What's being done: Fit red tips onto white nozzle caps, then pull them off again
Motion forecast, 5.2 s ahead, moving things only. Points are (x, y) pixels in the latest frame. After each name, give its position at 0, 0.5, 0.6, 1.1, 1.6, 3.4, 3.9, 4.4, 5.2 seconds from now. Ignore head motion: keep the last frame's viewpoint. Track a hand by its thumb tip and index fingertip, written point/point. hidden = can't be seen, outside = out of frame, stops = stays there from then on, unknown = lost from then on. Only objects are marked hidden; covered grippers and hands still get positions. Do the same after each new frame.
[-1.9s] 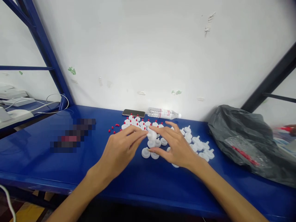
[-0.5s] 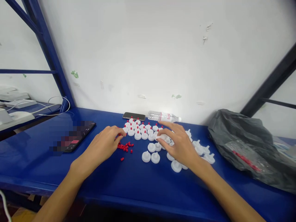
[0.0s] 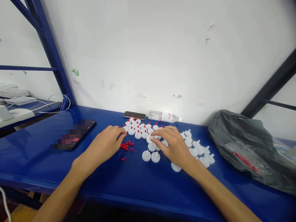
white nozzle cap: (150, 139) (145, 143) (144, 143) (142, 148) stops
white nozzle cap: hidden hidden hidden hidden hidden (164, 134) (164, 132) (157, 128) hidden
right hand: (153, 139)/(152, 138) (150, 143)/(146, 141) (149, 143)/(145, 142) (148, 147)/(144, 147) (154, 146)/(141, 145) (169, 133)/(163, 126) (169, 132)/(162, 128) (160, 125)/(159, 126) (142, 133)/(146, 142)

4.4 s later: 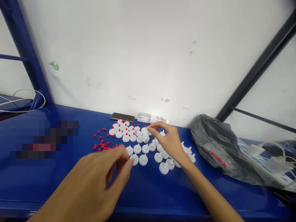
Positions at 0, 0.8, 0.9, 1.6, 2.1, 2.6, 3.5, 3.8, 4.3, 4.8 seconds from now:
white nozzle cap: (145, 131) hidden hidden (110, 130) (124, 138) (137, 133) (154, 137) (152, 138) hidden hidden
left hand: (121, 166)/(119, 156) (130, 145)/(127, 145) (133, 147)/(128, 149) (115, 124)/(115, 138) (128, 142)/(124, 128) (128, 141)/(124, 128) (116, 136)/(114, 133) (114, 137)/(114, 131) (115, 138)/(115, 133) (115, 137)/(116, 134)
right hand: (148, 128)/(148, 129) (130, 137)/(134, 145) (131, 138)/(135, 148) (129, 145)/(129, 147) (129, 137)/(125, 136) (138, 134)/(137, 136) (155, 134)/(154, 136) (149, 135)/(147, 134) (148, 139)/(149, 140) (150, 140)/(150, 138)

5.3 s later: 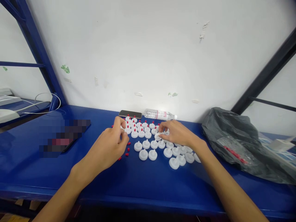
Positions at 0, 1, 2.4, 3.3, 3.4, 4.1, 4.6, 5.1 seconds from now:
white nozzle cap: (158, 136) (158, 137) (153, 125) (140, 141) (141, 137) (141, 137) (173, 112) (162, 124)
small red tip: hidden hidden hidden (133, 141) (135, 133) hidden hidden hidden
left hand: (125, 132)/(125, 131) (127, 134)/(127, 132) (132, 133)/(132, 122) (144, 140)/(137, 151) (143, 139)/(137, 147) (137, 137)/(133, 148) (112, 122)/(105, 139) (116, 138)/(122, 139)
right hand: (160, 135)/(160, 133) (158, 140)/(158, 137) (158, 122)/(156, 120) (138, 145)/(133, 141) (141, 144)/(136, 138) (139, 145)/(135, 129) (171, 115)/(169, 111) (162, 121)/(161, 122)

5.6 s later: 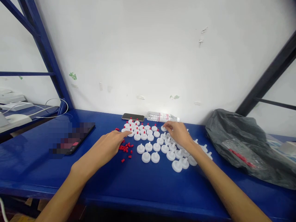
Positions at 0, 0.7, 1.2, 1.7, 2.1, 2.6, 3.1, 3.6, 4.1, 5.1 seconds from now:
white nozzle cap: (157, 134) (156, 133) (140, 143) (141, 141) (147, 140) (165, 123) (163, 128) hidden hidden hidden
small red tip: (158, 130) hidden hidden (135, 139) hidden hidden hidden hidden hidden hidden
left hand: (119, 139)/(130, 133) (126, 137)/(132, 133) (145, 146)/(145, 140) (148, 140)/(142, 139) (141, 139)/(140, 146) (113, 123)/(106, 146) (110, 136)/(114, 137) (110, 140)/(116, 141) (116, 137)/(116, 142) (121, 130)/(123, 131)
right hand: (167, 127)/(163, 128) (159, 128)/(158, 130) (145, 138)/(145, 139) (140, 149)/(138, 137) (146, 145)/(142, 132) (162, 129)/(158, 121) (161, 127)/(161, 127) (158, 130)/(155, 131) (155, 128)/(153, 125) (153, 132)/(146, 126)

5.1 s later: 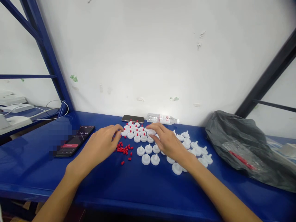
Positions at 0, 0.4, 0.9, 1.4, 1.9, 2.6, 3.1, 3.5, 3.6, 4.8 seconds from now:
white nozzle cap: (151, 132) (143, 144) (159, 128) (155, 119) hidden hidden hidden hidden hidden hidden
white nozzle cap: hidden hidden hidden (149, 134) (149, 134) (148, 123) (137, 141) (136, 138) (136, 138) (150, 132)
left hand: (121, 131)/(123, 133) (139, 144)/(138, 146) (119, 126)/(114, 144) (104, 141)/(108, 141) (105, 143)/(112, 141) (116, 132)/(119, 133) (133, 138)/(130, 150) (133, 133)/(128, 146) (132, 131)/(125, 150) (108, 142)/(111, 145)
right hand: (153, 134)/(146, 127) (148, 144)/(137, 130) (161, 130)/(153, 121) (153, 118)/(153, 119) (153, 126)/(153, 129) (150, 121)/(150, 122) (129, 148)/(128, 132) (133, 142)/(130, 133) (134, 142)/(128, 135) (150, 130)/(149, 130)

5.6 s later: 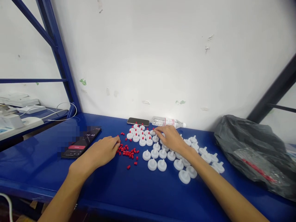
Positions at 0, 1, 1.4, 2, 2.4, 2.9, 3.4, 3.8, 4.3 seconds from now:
white nozzle cap: (153, 133) (139, 141) (141, 138) (142, 139) (134, 132) (153, 134) (151, 143) hidden hidden
small red tip: (153, 129) (143, 135) hidden hidden hidden hidden hidden hidden hidden
left hand: (119, 143)/(118, 148) (144, 145)/(143, 141) (139, 140)/(140, 137) (136, 137)/(134, 146) (134, 132)/(126, 149) (113, 139)/(112, 145) (112, 145)/(115, 148) (112, 142)/(115, 148) (111, 142)/(116, 145)
right hand: (155, 131)/(153, 134) (144, 139)/(140, 137) (144, 146)/(131, 139) (142, 145)/(136, 131) (146, 142)/(134, 137) (151, 134)/(150, 133) (148, 141)/(149, 142) (149, 138)/(148, 141) (145, 141)/(142, 142)

